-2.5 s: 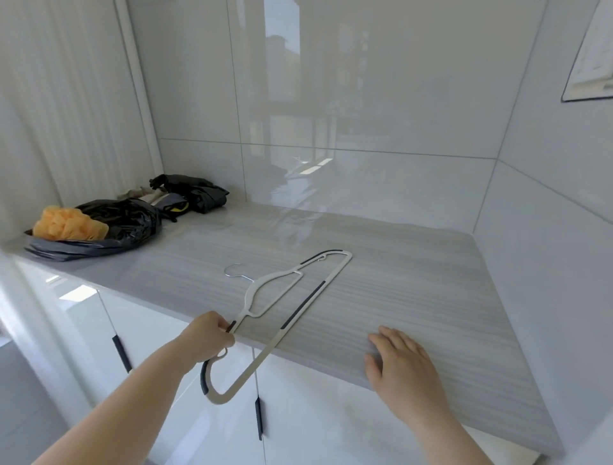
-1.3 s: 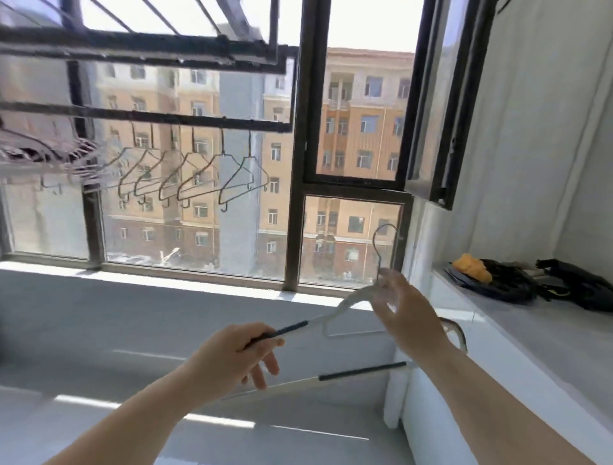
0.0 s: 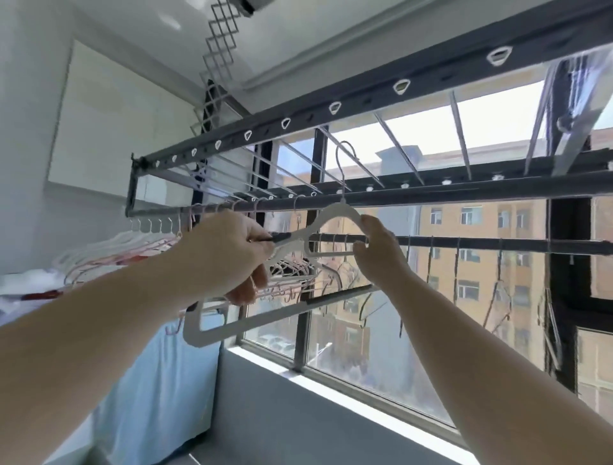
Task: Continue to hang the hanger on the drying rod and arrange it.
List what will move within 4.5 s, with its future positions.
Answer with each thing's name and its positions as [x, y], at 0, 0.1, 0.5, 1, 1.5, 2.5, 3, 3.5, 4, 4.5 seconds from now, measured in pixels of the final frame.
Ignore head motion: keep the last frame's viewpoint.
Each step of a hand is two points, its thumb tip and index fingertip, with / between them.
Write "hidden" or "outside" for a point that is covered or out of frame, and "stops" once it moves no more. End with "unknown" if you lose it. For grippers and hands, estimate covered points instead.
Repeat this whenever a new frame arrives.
white hanger with black grips: [306, 273] [314, 278] [317, 291] [312, 298] [296, 297] [306, 292] [319, 290] [330, 301] [295, 297] [219, 293]
left hand: [274, 245]/[282, 256] [283, 254]/[292, 265] [289, 271]/[298, 284] [308, 288]/[302, 289] [284, 293]/[273, 277] [264, 294]/[253, 325] [286, 307]/[289, 300] [199, 314]/[218, 301] [52, 309]/[74, 291] [106, 312]/[109, 308]
right hand: [358, 242]/[354, 215] [357, 251]/[354, 224] [344, 267]/[338, 240] [342, 271]/[345, 239] [336, 205]/[329, 194] [326, 203]/[338, 190] [337, 205]/[348, 191] [316, 196]/[339, 179] [262, 185]/[285, 177] [209, 212]/[226, 203]

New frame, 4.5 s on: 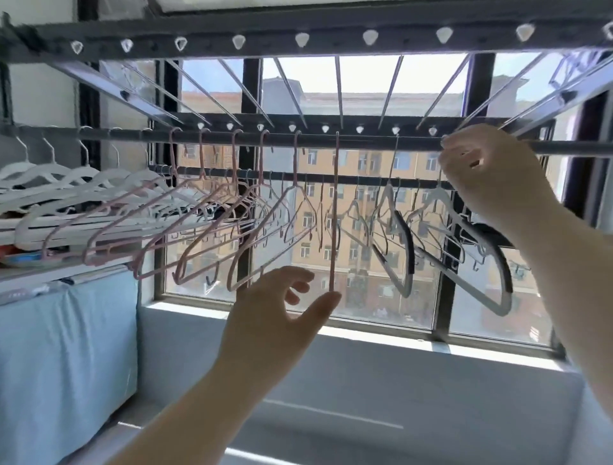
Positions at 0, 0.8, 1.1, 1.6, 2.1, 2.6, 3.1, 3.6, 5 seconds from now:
white hanger with black grips: [393, 240] [408, 242] [395, 240] [391, 237] [384, 240] hidden hidden hidden hidden
pink hanger: [333, 235] [348, 237] [344, 235] [326, 238] [323, 242] hidden hidden hidden hidden
white plastic hanger: hidden hidden hidden hidden [123, 212] [123, 212] [123, 212] [123, 212] [104, 210]
white plastic hanger: hidden hidden hidden hidden [58, 207] [58, 207] [58, 207] [58, 207] [12, 206]
left hand: [350, 285]/[325, 279] [365, 289]/[365, 291] [361, 293]/[361, 296] [337, 288]/[329, 270] [228, 305]/[233, 308] [21, 335]/[41, 326] outside outside outside
right hand: [437, 152]/[434, 141] [403, 282]/[408, 248] [387, 284]/[386, 252] [373, 282]/[387, 250] [334, 300]/[351, 248] [125, 331]/[115, 297] [65, 302]/[62, 263] outside [52, 241]/[66, 215]

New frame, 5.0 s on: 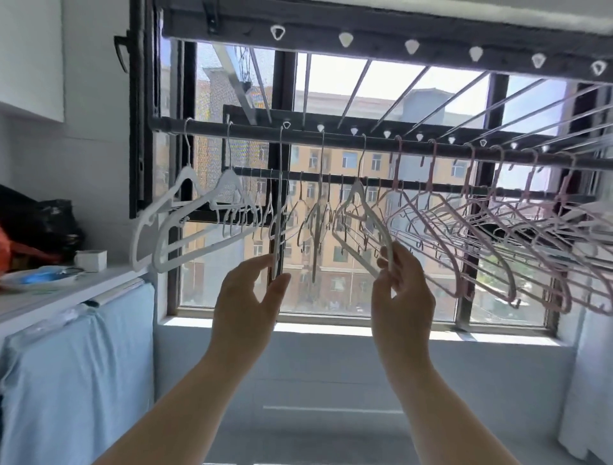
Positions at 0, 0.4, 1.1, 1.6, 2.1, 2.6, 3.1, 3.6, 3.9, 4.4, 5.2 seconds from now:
white plastic hanger: [209, 222] [209, 222] [209, 222] [215, 225] [226, 222] [229, 226] [226, 221] [224, 211] stops
left hand: [281, 267]/[272, 245] [265, 278]/[246, 247] [148, 257]/[137, 246] [188, 244]/[169, 239] [208, 253]/[200, 230] [222, 259]/[214, 232] [222, 252]/[204, 222] [207, 241]/[191, 209] [227, 259]/[229, 220] [300, 256]/[285, 232] [327, 260]/[306, 265]
right hand: [383, 271]/[385, 240] [365, 280]/[378, 239] [256, 122]/[241, 115] [231, 127]/[218, 117] [234, 134]/[231, 132] [233, 137]/[233, 140] [239, 134]/[232, 116] [278, 108]/[274, 92] [354, 134]/[351, 142] [398, 198]/[388, 195] [341, 131]/[325, 117]

